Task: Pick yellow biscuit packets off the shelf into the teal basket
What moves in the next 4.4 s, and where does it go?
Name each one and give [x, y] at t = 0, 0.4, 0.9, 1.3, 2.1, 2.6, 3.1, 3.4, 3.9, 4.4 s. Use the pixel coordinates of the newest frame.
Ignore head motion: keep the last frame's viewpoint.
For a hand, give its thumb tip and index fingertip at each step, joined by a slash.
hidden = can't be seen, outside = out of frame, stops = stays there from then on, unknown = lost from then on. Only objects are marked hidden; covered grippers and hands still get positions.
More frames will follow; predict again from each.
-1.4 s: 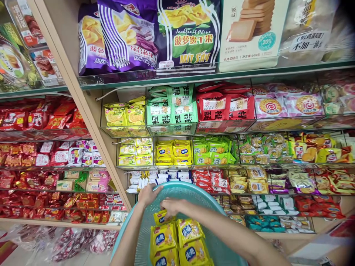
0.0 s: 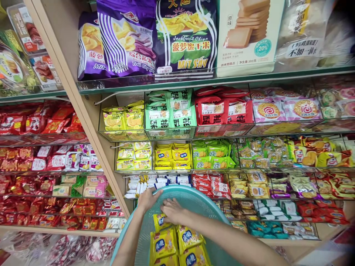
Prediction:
teal plastic basket: [179, 236] [177, 237] [177, 237] [176, 238] [177, 241] [177, 244] [177, 245] stops
yellow biscuit packet: [163, 221] [154, 233] stops
yellow biscuit packet: hidden [179, 147] [179, 147] [178, 148] [180, 149] [172, 195] [167, 209] [166, 214] [164, 217] [165, 219]
right hand: [164, 223]/[162, 211] [168, 171]/[165, 165] [184, 151]/[180, 152] [182, 154]/[177, 151] [182, 157]/[177, 156] [170, 195]/[170, 191] [167, 207]/[168, 198] [166, 212]/[168, 203] [164, 213]/[167, 205] [164, 213]/[168, 209]

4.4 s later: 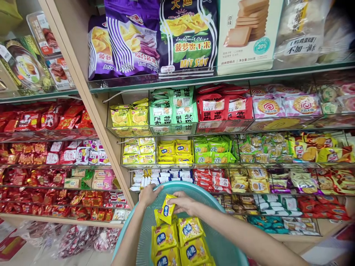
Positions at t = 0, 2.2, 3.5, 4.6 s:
teal plastic basket: [180, 234] [179, 229] [179, 225] [179, 230]
yellow biscuit packet: hidden hidden [168, 148] [162, 211]
right hand: [167, 203]/[171, 200] [170, 211]/[168, 202] [170, 152]/[167, 151] [164, 214]/[164, 206]

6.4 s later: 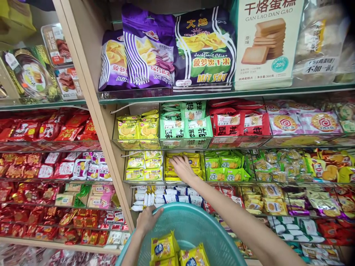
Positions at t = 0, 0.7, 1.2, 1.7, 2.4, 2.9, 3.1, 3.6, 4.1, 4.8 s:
teal plastic basket: [181, 244] [179, 251] [179, 259] [180, 263] outside outside outside outside outside outside
yellow biscuit packet: [174, 160] [174, 160] [175, 159] [166, 217] [172, 237] [169, 237] [169, 238] [166, 245] stops
right hand: [177, 165]/[170, 159] [177, 165]/[169, 160] [179, 165]/[177, 159] [169, 211]/[173, 201] [175, 235]/[176, 223] [170, 238]/[172, 228] [170, 239]/[171, 229] [168, 246]/[167, 236] [170, 242]/[170, 236] [165, 244]/[165, 241]

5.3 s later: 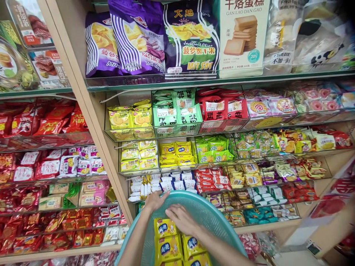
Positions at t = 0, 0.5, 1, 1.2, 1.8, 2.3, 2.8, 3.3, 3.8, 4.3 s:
teal plastic basket: [181, 239] [180, 236] [179, 239] [179, 239] [179, 242] [179, 246] [179, 246] [179, 245] [178, 243] [178, 240]
yellow biscuit packet: hidden [182, 148] [182, 148] [182, 148] [182, 148] [170, 178] [160, 225] [158, 230] [159, 228] [156, 227]
left hand: [169, 191]/[163, 196] [164, 192]/[160, 196] [160, 193]/[156, 197] stops
right hand: [168, 211]/[166, 216] [177, 177]/[177, 181] [187, 149]/[181, 144] [187, 150]/[181, 145] [188, 150]/[185, 150] [172, 180]/[171, 176] [161, 229]/[159, 220] [157, 234]/[155, 223] [157, 228]/[157, 221] [161, 185]/[161, 181]

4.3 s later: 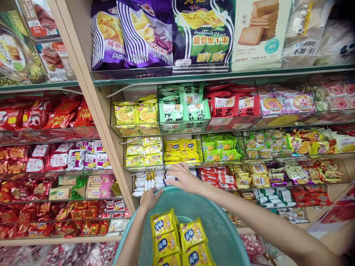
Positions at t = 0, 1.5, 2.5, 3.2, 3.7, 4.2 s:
teal plastic basket: [181, 236] [178, 232] [178, 227] [176, 224] [177, 225] [177, 228]
right hand: [166, 182]/[166, 178] [174, 148]/[171, 143] [172, 148]/[171, 143] [171, 143]/[171, 138] [173, 142]/[173, 139] [174, 146]/[174, 142]

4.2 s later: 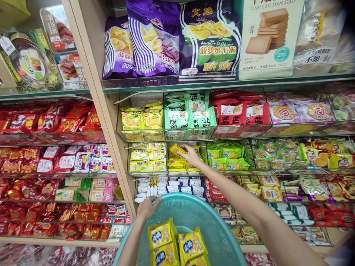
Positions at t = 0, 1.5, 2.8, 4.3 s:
teal plastic basket: [180, 240] [184, 259] [185, 262] [183, 257]
yellow biscuit packet: [177, 150] [184, 212] [189, 210] [187, 230]
left hand: [161, 197]/[157, 200] [167, 198]/[161, 200] stops
right hand: [178, 152]/[179, 148] [189, 208]/[190, 204] [194, 210]/[190, 205] [187, 225]/[184, 223]

